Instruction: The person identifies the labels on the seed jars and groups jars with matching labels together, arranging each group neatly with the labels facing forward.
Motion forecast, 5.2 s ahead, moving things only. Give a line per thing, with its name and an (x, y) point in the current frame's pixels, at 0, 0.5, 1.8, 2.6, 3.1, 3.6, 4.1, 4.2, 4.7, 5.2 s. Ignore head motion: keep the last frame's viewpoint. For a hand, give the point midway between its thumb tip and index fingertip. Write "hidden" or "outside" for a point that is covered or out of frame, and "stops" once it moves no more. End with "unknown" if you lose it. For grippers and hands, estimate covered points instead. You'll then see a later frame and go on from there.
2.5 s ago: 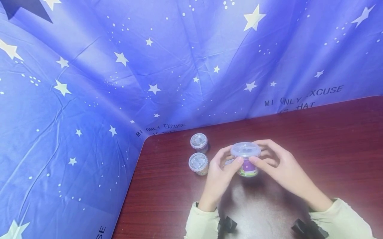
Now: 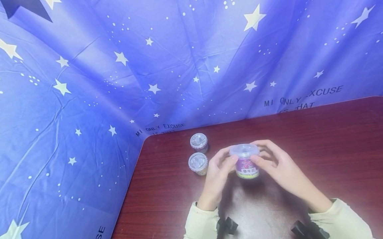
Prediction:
clear seed jar with purple label: (245, 161) (246, 164) (238, 148) (230, 139) (229, 135) (227, 135) (225, 135) (226, 136) (225, 138) (225, 139)
left hand: (241, 153) (241, 154) (230, 142) (225, 134) (224, 131) (222, 131) (220, 132) (221, 133) (221, 135) (221, 137)
right hand: (255, 151) (255, 151) (246, 140) (238, 134) (237, 131) (235, 129) (233, 131) (233, 132) (233, 134) (233, 136)

